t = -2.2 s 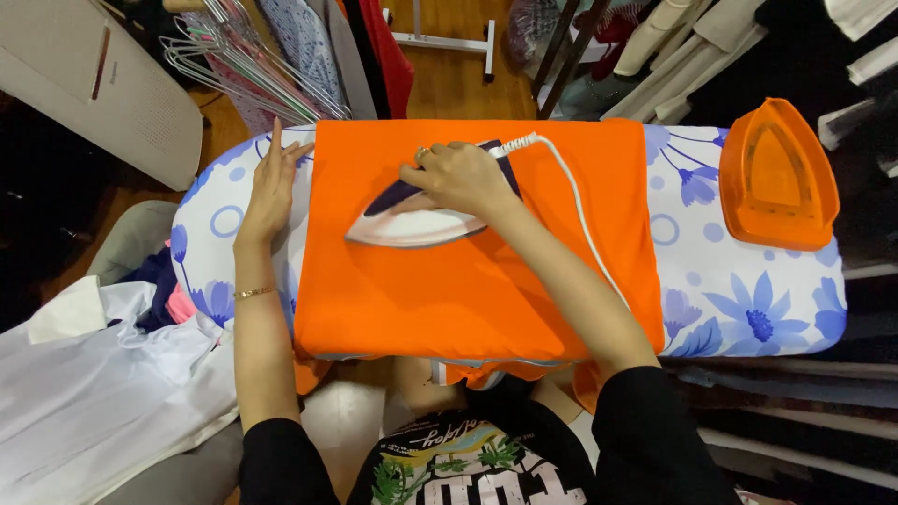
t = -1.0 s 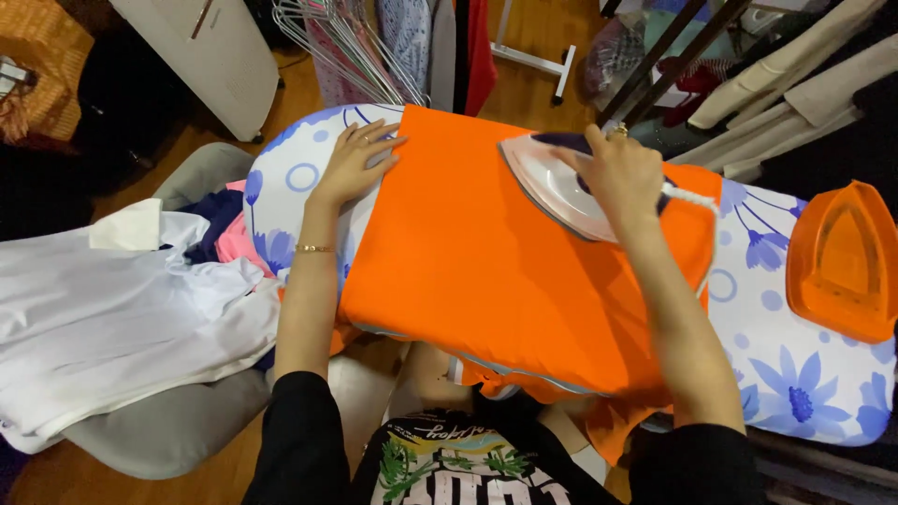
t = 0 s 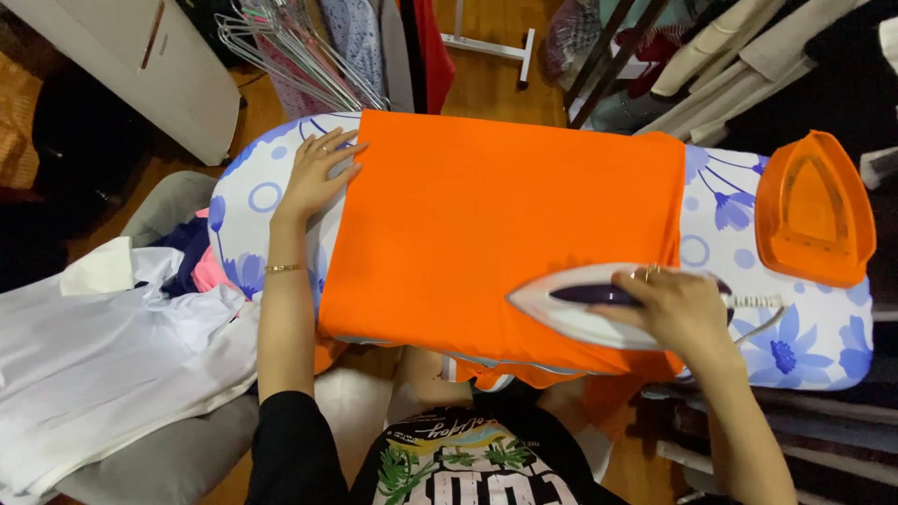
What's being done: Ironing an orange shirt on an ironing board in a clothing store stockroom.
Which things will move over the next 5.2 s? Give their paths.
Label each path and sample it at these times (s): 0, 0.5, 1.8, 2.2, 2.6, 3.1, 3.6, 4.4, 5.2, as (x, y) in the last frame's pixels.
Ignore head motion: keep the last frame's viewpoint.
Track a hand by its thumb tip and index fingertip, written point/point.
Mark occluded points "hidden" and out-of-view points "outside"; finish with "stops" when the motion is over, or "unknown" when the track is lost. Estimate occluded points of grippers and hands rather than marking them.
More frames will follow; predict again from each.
white and purple iron: (615, 304) (695, 337) (841, 330) (846, 329) stops
left hand: (361, 166)/(367, 148) (357, 162)/(367, 146) (355, 159)/(364, 144) (363, 189)/(348, 155) (346, 257)/(335, 224) (335, 281)/(330, 286) (332, 355)/(332, 360) (294, 330)/(290, 330) (345, 322)/(333, 292)
right hand: (599, 309)/(620, 286) (732, 361)/(760, 329) (854, 382)/outside (859, 380)/(896, 390) (882, 443)/outside (659, 325)/(666, 325) (652, 390)/(657, 407) (781, 405)/(786, 404) (879, 379)/outside

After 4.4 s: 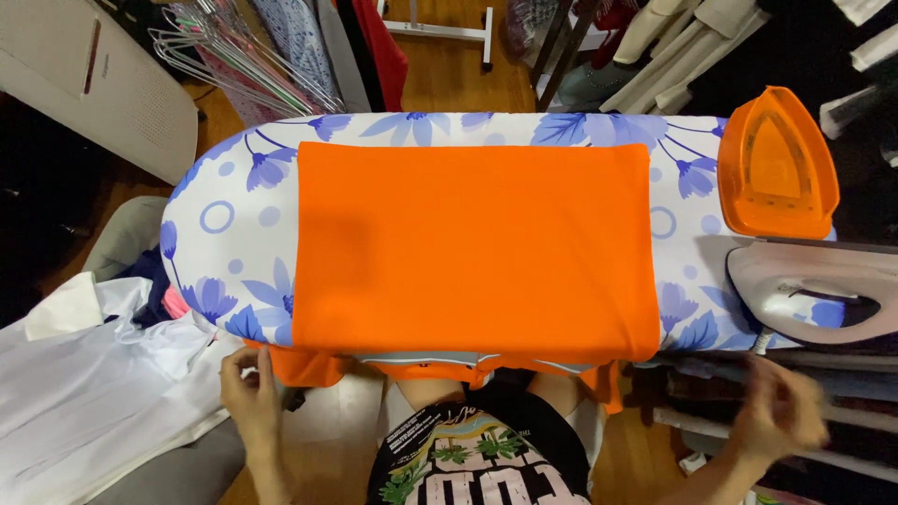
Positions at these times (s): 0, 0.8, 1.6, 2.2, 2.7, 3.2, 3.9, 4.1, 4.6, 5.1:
white and purple iron: (812, 290) (817, 281) (585, 243) (564, 211) (495, 200) (449, 212) (426, 193) (420, 205) (416, 194) (403, 189)
left hand: (267, 351)/(263, 352) (317, 338)/(301, 308) (305, 323)/(300, 305) (321, 170)/(323, 160) (314, 173)/(316, 161) (311, 172)/(313, 162) (297, 168)/(305, 157) (291, 164)/(300, 154) (278, 161)/(286, 150) (280, 161)/(286, 149)
right hand: (760, 368)/(765, 367) (853, 332)/(880, 341) (580, 227)/(596, 203) (552, 202)/(572, 175) (481, 188)/(500, 161) (425, 204)/(440, 173) (396, 172)/(417, 160) (388, 194)/(396, 160) (393, 176)/(390, 156) (380, 168)/(368, 144)

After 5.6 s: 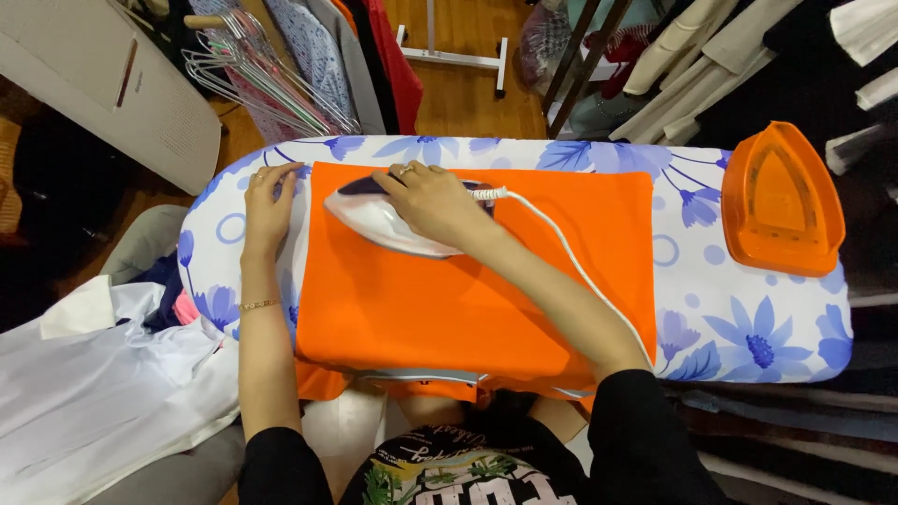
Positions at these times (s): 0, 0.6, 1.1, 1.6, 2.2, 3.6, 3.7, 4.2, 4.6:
white and purple iron: (407, 215) (425, 285) (444, 234) (433, 212) (582, 210) (411, 273) (404, 263) (404, 270) (423, 229)
left hand: (292, 174)/(300, 165) (291, 176)/(301, 166) (295, 176)/(304, 168) (316, 188)/(307, 168) (320, 190)/(308, 170) (288, 170)/(307, 169) (286, 169)/(307, 168) (283, 169)/(306, 168) (291, 172)/(307, 170)
right hand: (389, 198)/(379, 180) (434, 289)/(407, 269) (445, 217)/(427, 201) (416, 192)/(418, 169) (579, 191)/(582, 169) (388, 277)/(376, 244) (383, 261)/(368, 227) (382, 277)/(367, 244) (391, 212)/(400, 181)

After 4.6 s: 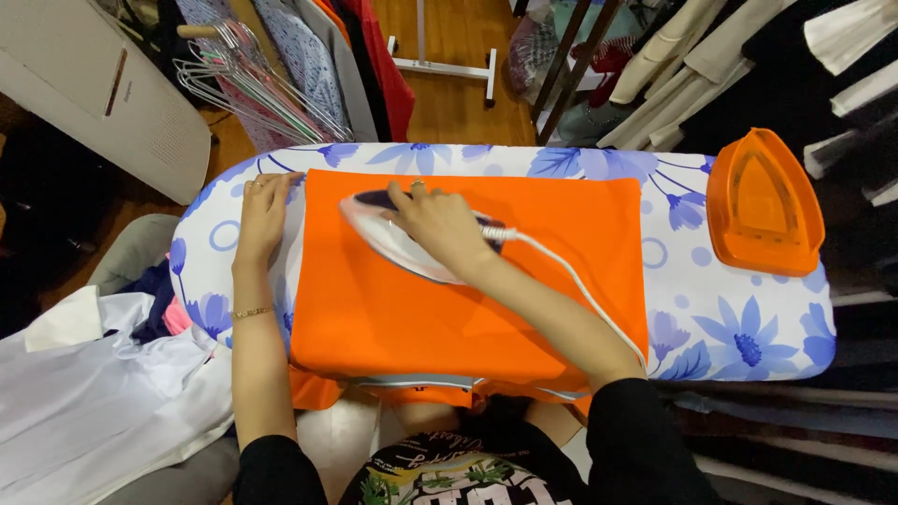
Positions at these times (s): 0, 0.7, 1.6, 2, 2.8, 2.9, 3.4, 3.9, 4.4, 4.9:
white and purple iron: (418, 234) (489, 276) (586, 234) (584, 238) (563, 214) (563, 220) (569, 327) (590, 209) (579, 292) (500, 298)
left hand: (286, 179)/(302, 178) (318, 202)/(304, 179) stops
right hand: (387, 218)/(395, 187) (473, 271)/(469, 243) (580, 212)/(596, 186) (582, 226)/(585, 200) (555, 178)/(589, 185) (552, 187)/(583, 191) (559, 325)/(583, 314) (581, 180)/(611, 177) (571, 280)/(595, 268) (478, 299)/(499, 277)

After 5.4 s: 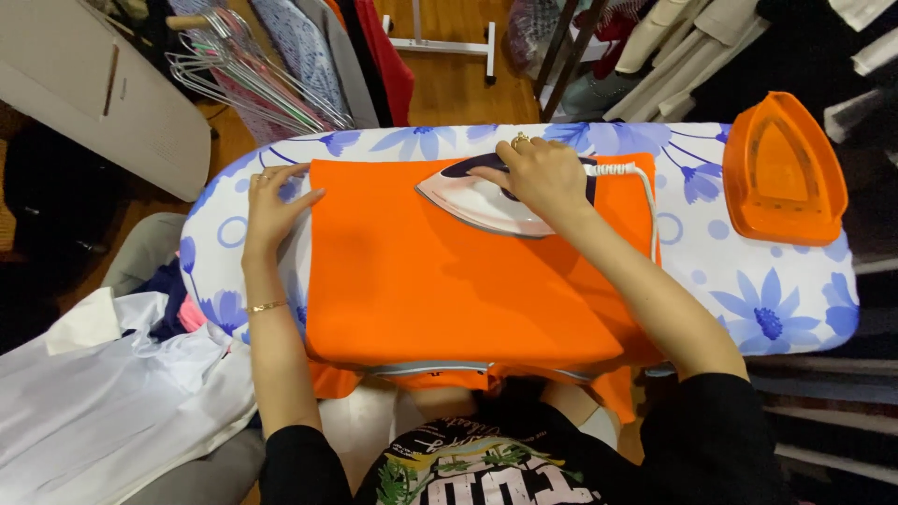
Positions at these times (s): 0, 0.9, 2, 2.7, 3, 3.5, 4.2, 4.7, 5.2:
white and purple iron: (502, 194) (404, 217) (488, 293) (480, 190) (543, 187) (629, 191) (606, 258) (604, 290) (561, 289)
left hand: (325, 192)/(308, 167) (315, 184)/(305, 165) (312, 179)/(306, 174) (316, 173)/(301, 182) stops
right hand: (475, 170)/(508, 159) (353, 204)/(386, 185) (462, 292)/(490, 273) (454, 166)/(490, 155) (524, 162)/(554, 150) (624, 143)/(665, 155) (603, 245)/(623, 233) (600, 290)/(618, 275) (552, 297)/(568, 273)

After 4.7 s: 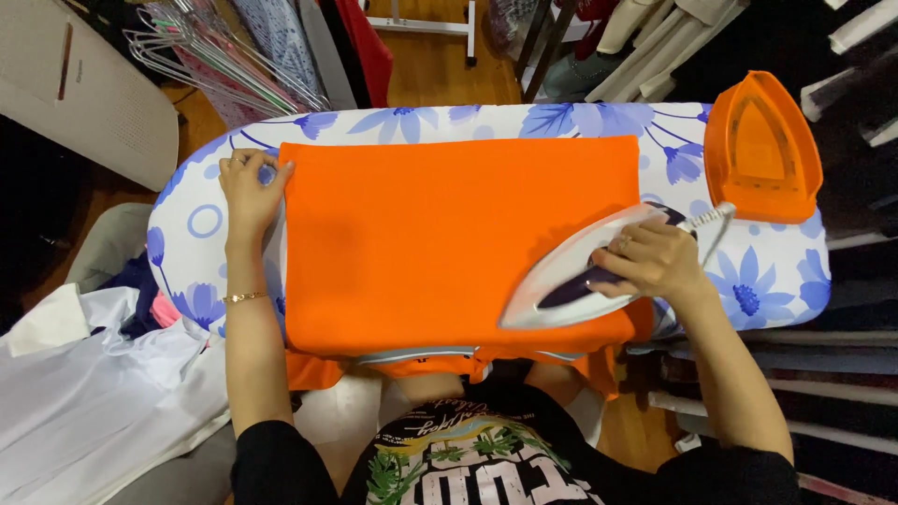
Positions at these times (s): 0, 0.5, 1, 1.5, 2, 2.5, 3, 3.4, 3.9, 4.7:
white and purple iron: (589, 272) (548, 273) (477, 268) (415, 254) (380, 209) (385, 260) (414, 298) (415, 231) (378, 188) (573, 184)
right hand: (585, 273)/(604, 257) (538, 281)/(554, 257) (453, 270)/(475, 246) (378, 254)/(405, 229) (323, 184)/(363, 170) (340, 262)/(364, 231) (378, 315)/(402, 281) (375, 214)/(411, 199) (322, 158)/(363, 147) (563, 154)/(589, 145)

